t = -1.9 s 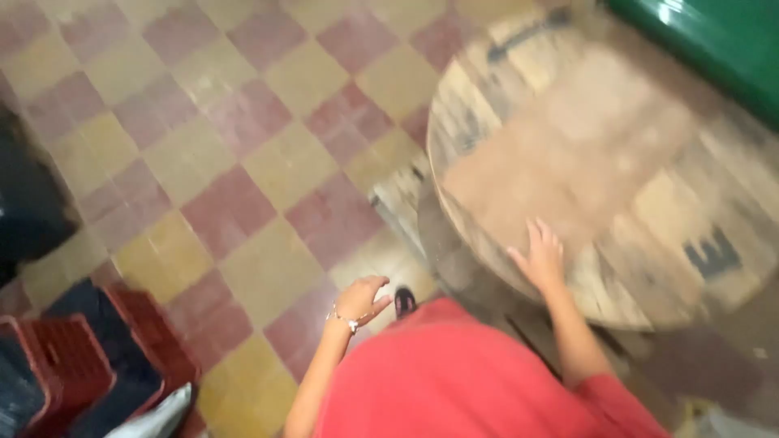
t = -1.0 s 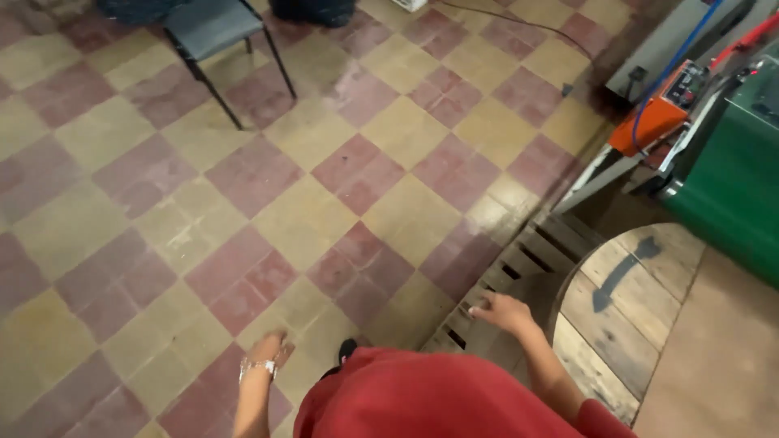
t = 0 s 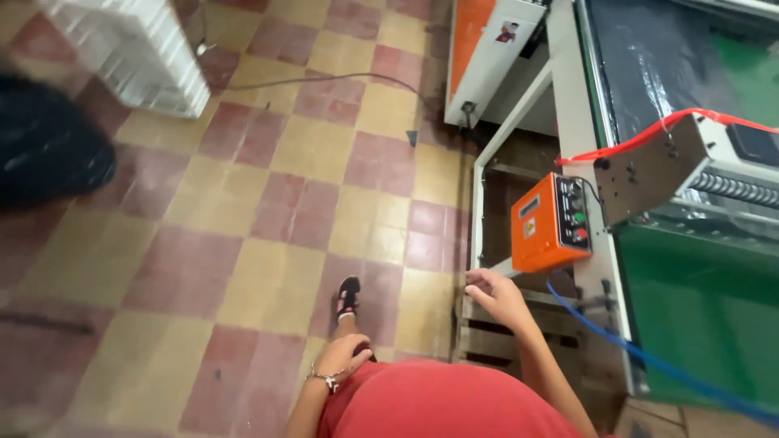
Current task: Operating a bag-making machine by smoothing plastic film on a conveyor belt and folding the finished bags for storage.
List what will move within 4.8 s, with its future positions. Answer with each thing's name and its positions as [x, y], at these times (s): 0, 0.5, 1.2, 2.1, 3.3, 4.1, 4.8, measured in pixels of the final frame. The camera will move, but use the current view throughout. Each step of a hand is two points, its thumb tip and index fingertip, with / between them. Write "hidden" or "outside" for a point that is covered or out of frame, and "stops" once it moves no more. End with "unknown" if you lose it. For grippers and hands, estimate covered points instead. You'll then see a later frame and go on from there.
left hand: [373, 351]/[373, 340] [438, 142]/[444, 137] [537, 58]/[543, 59] outside [665, 68]/[675, 60] [689, 20]/[696, 14] [660, 82]/[673, 73]
right hand: [466, 290]/[465, 276] [501, 131]/[507, 124] [607, 56]/[619, 55] outside [707, 182]/[730, 186] [650, 22]/[680, 18] [685, 173]/[710, 184]

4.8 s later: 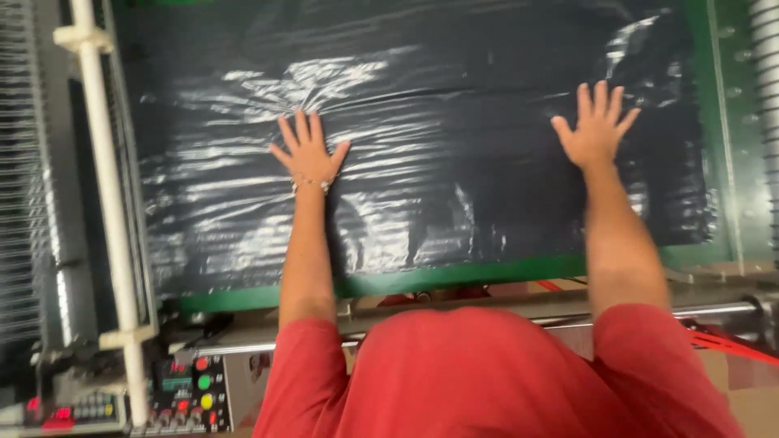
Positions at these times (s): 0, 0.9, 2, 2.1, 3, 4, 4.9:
left hand: [348, 143]/[314, 115] [231, 177]/[210, 163] [350, 159]/[328, 130] [324, 161]/[308, 135] [316, 151]/[284, 126] [378, 311]/[364, 278] [350, 192]/[314, 165]
right hand: [558, 120]/[582, 85] [330, 295]/[310, 253] [564, 128]/[602, 103] [506, 140]/[530, 109] [476, 143]/[494, 100] [545, 123]/[564, 94] [547, 178]/[568, 142]

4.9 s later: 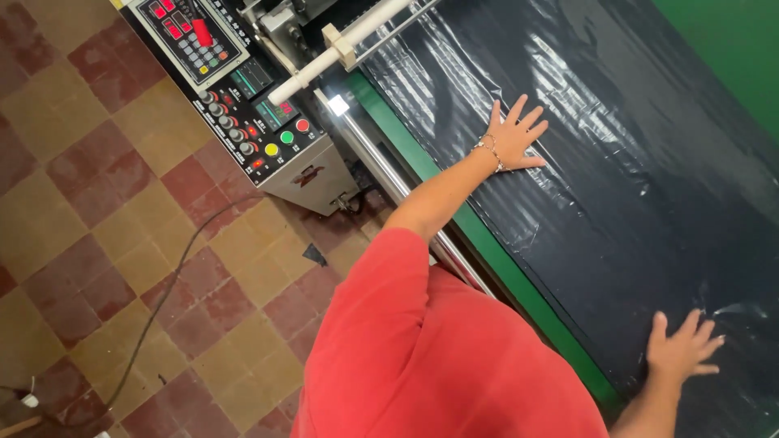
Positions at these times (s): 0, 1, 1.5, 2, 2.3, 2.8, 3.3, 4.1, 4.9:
left hand: [546, 164]/[547, 122] [552, 77]/[562, 52] [551, 144]/[562, 106] [549, 167]/[562, 128] [545, 168]/[565, 143] [531, 405]/[544, 409] outside outside outside
right hand: [662, 313]/[698, 311] [543, 265]/[578, 233] [627, 236]/[674, 223] [661, 300]/[698, 310] [657, 300]/[694, 312] [582, 398]/[607, 388] outside outside outside

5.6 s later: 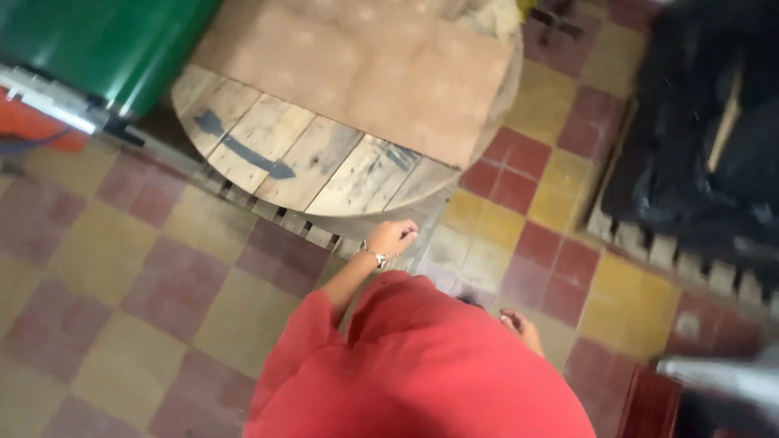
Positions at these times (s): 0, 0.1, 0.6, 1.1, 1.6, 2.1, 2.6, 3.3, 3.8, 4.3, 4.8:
left hand: [414, 233]/[417, 229] [415, 223]/[418, 220] [468, 171]/[453, 160] [480, 168]/[456, 151] [453, 147]/[431, 145] [405, 109]/[388, 108] [412, 112]/[392, 105] [413, 109]/[397, 105] [411, 111]/[392, 109] [411, 110]/[393, 103] [411, 109]/[392, 102]
right hand: [500, 315]/[500, 308] [501, 290]/[499, 285] [523, 124]/[519, 116] [467, 88]/[446, 63] [467, 82]/[447, 55] [434, 82]/[409, 58] [437, 81]/[416, 57] [444, 79]/[423, 57] [439, 81]/[420, 60] stops

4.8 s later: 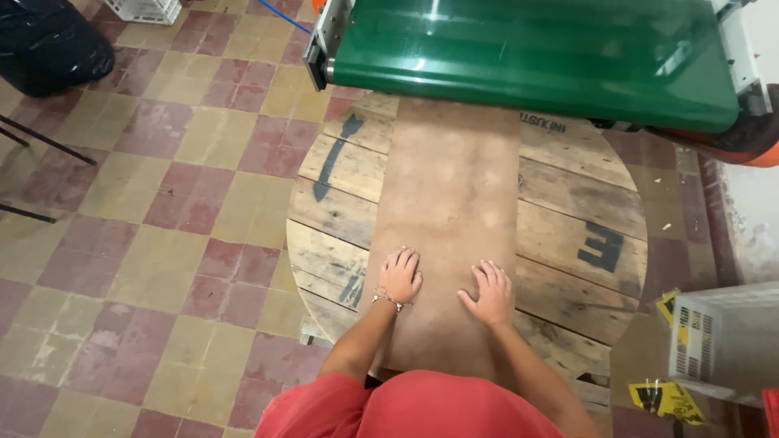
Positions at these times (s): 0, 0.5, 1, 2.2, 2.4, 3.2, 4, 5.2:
stack of black plastic bags: hidden hidden hidden [471, 49] [468, 77] [504, 401] [449, 224] [453, 273]
left hand: [420, 273]/[420, 253] [422, 273]/[421, 252] [428, 255]/[422, 245] [372, 114]/[394, 123] [376, 141]/[386, 148] outside/[207, 431] [348, 190]/[328, 157] [308, 335]/[292, 325]
right hand: [458, 292]/[472, 266] [459, 292]/[474, 267] [463, 281]/[476, 264] [602, 131]/[571, 143] [553, 153]/[549, 175] outside/[638, 436] [591, 205]/[598, 196] [575, 362]/[591, 364]

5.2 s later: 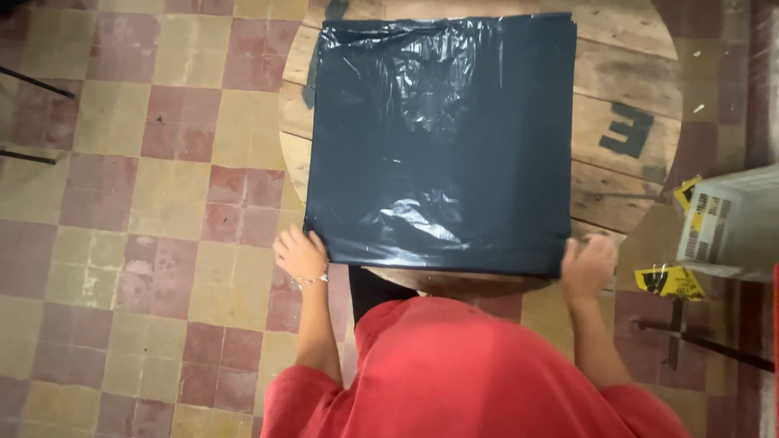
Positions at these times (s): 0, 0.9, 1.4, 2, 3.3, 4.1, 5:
stack of black plastic bags: [441, 146] [439, 139] [441, 135] [441, 139] [438, 204] [432, 207] [372, 213]
left hand: [312, 235]/[295, 226] [434, 174]/[429, 138] [392, 103]/[376, 72] [428, 115]/[438, 128] [326, 170]/[312, 147] [338, 266]/[354, 227] [156, 302]/[161, 291]
right hand: [573, 239]/[589, 239] [437, 179]/[447, 143] [468, 90]/[479, 58] [502, 53]/[513, 40] [518, 250]/[508, 247] [515, 284]/[506, 246] [288, 240]/[310, 234]

